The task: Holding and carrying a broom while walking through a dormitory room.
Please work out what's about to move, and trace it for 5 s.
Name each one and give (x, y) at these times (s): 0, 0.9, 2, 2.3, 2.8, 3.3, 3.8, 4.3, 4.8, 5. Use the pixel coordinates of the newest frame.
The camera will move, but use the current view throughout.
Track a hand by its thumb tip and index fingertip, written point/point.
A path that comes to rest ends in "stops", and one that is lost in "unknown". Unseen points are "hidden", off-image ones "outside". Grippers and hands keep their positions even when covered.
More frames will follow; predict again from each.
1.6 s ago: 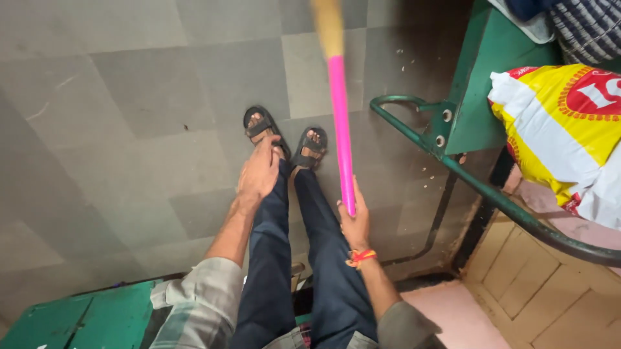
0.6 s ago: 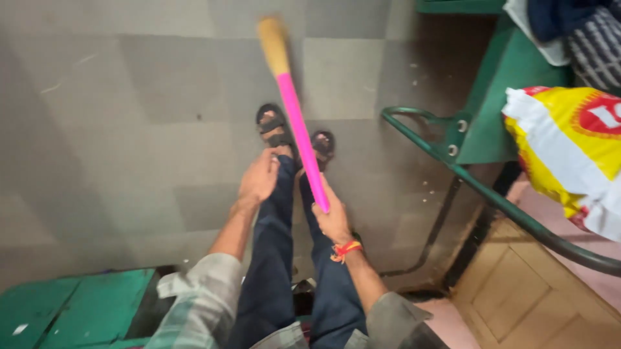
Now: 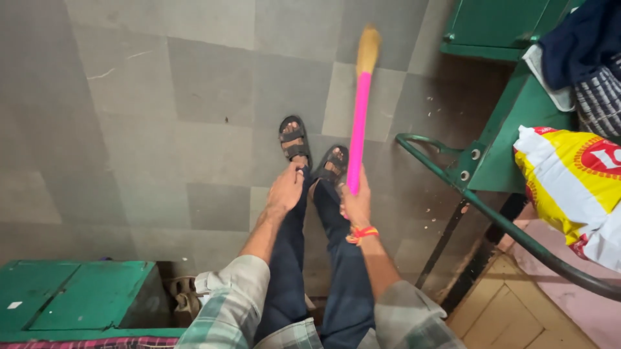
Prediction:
pink-handled grass broom: (363, 90) (359, 74) (332, 47) (423, 23) (319, 31) outside (306, 16) (314, 57) (332, 55) (324, 55)
left hand: (300, 172)/(299, 166) (303, 160)/(305, 140) (328, 133)/(328, 114) (332, 117)/(332, 97) (332, 78)/(333, 57) (308, 96)/(305, 79) (317, 118)/(314, 115) (320, 140)/(313, 141) (327, 148)/(316, 138) (320, 141)/(311, 135)
right hand: (342, 186)/(360, 161) (344, 181)/(361, 152) (354, 170)/(366, 134) (389, 149)/(408, 121) (345, 163)/(356, 128) (374, 125)/(390, 94) (324, 144)/(340, 108) (311, 169)/(326, 137) (312, 169)/(327, 149) (310, 159)/(326, 137)

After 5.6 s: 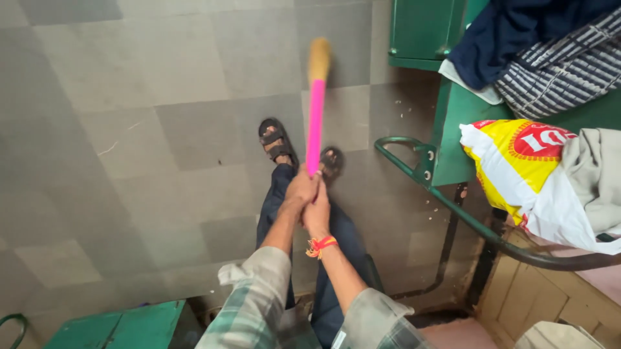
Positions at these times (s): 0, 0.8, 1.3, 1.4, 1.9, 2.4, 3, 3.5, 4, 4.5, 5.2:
pink-handled grass broom: (316, 98) (296, 120) (296, 149) (273, 152) (351, 176) (272, 166) (282, 179) (319, 177) (252, 170) (292, 174) (323, 165)
left hand: (318, 172)/(308, 167) (312, 185)/(301, 180) (307, 208)/(297, 202) (292, 211)/(283, 207) (262, 206)/(256, 196) (252, 238)/(247, 231) (249, 216)/(247, 207) (243, 220)/(239, 210) (245, 238)/(241, 228) (246, 234)/(243, 223) (254, 239)/(254, 228)
right hand: (305, 193)/(315, 173) (307, 206)/(313, 188) (302, 227)/(305, 210) (296, 233)/(298, 212) (336, 240)/(344, 225) (272, 247)/(284, 227) (269, 252)/(283, 234) (307, 238)/(318, 222) (273, 258)/(279, 234) (292, 245)/(300, 227) (314, 231)/(322, 215)

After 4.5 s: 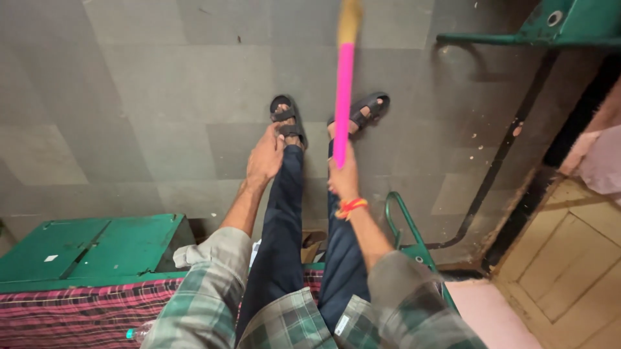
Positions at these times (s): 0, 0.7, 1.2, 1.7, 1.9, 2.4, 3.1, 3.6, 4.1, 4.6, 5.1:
pink-handled grass broom: (345, 63) (393, 50) (315, 45) (365, 19) (317, 24) outside outside outside outside outside outside
left hand: (280, 135)/(275, 123) (288, 145)/(287, 133) (308, 148)/(305, 136) (311, 137)/(308, 123) (310, 131)/(307, 118) (320, 107)/(320, 92) (330, 80)/(330, 68) (329, 92)/(327, 84) (301, 44)/(304, 34) stops
right hand: (333, 159)/(345, 139) (365, 143)/(377, 123) (324, 157)/(332, 134) (351, 128)/(366, 104) (341, 137)/(349, 110) (369, 115)/(382, 90) (402, 62)/(420, 38) (372, 94)/(383, 61) (399, 66)/(410, 34) (372, 69)/(385, 42) (356, 73)/(364, 42)

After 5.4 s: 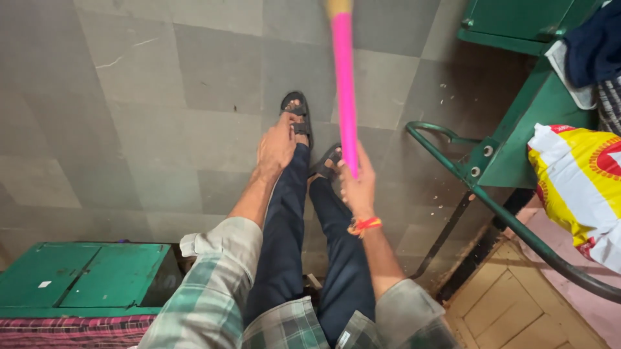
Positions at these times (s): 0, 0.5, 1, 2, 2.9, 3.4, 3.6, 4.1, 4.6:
pink-handled grass broom: (343, 38) (339, 34) (392, 33) (379, 27) (441, 73) (462, 81) (465, 58) (366, 27) (426, 18)
left hand: (290, 128)/(292, 117) (293, 130)/(294, 130) (293, 137)/(298, 140) (300, 135)/(300, 129) (332, 136)/(328, 124) (321, 136)/(321, 123) (324, 138)/(324, 122) stops
right hand: (342, 163)/(354, 140) (339, 145)/(349, 122) (368, 135)/(381, 114) (365, 129)/(378, 107) (379, 139)/(396, 135) (417, 113)/(444, 107) (412, 116)/(441, 103) (359, 150)/(369, 128) (373, 138)/(392, 120)

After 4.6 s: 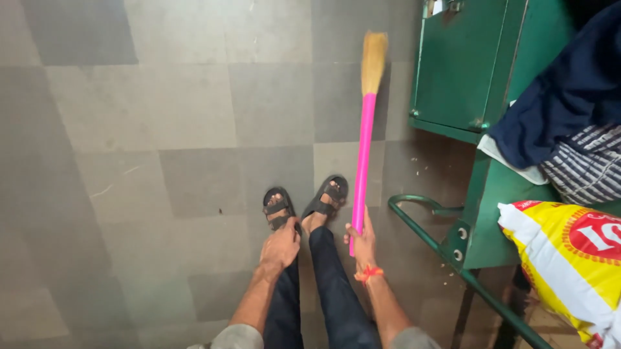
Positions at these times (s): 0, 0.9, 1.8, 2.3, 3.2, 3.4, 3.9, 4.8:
pink-handled grass broom: (368, 114) (347, 127) (380, 151) (435, 130) (387, 86) (344, 108) (355, 78) (312, 139)
left hand: (296, 234)/(296, 221) (290, 226)/(287, 209) (297, 216)/(290, 192) (317, 198)/(313, 178) (305, 217)/(306, 196) (294, 230)/(298, 209) (292, 229)/(292, 212) (286, 258)/(285, 246)
right hand: (346, 226)/(362, 204) (327, 232)/(341, 209) (336, 221)/(339, 219) (398, 148)/(405, 148) (389, 193)/(396, 180) (374, 215)/(378, 198) (374, 209)/(366, 199) (328, 243)/(335, 233)

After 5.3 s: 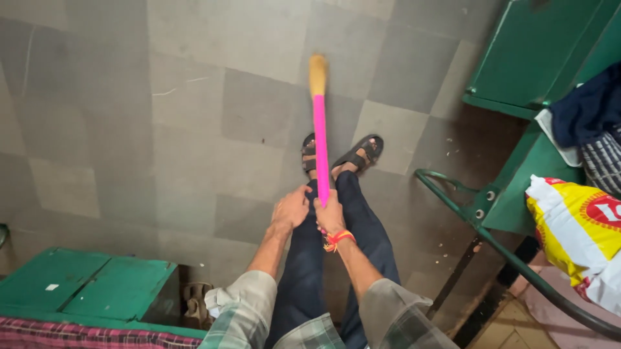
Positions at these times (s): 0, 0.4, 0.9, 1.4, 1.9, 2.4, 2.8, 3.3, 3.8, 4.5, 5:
pink-handled grass broom: (319, 112) (356, 117) (314, 113) (394, 79) (359, 83) (377, 69) (369, 55) (373, 72) (413, 68) (352, 83) (387, 80)
left hand: (305, 201)/(308, 190) (301, 203)/(303, 194) (303, 205)/(305, 196) (328, 172)/(330, 162) (319, 184)/(320, 176) (347, 158)/(348, 152) (323, 167)/(324, 161) (346, 163)/(346, 154) (336, 161)/(337, 154) (331, 147)/(333, 137) (324, 142)/(328, 129)
right hand: (317, 197)/(323, 195) (340, 201)/(347, 198) (323, 208)/(331, 196) (367, 171)/(377, 161) (363, 188)/(372, 173) (371, 168)/(378, 152) (373, 168)/(384, 147) (368, 174)/(377, 154) (390, 175)/(403, 160) (355, 194)/(362, 174) (365, 178)/(376, 162)

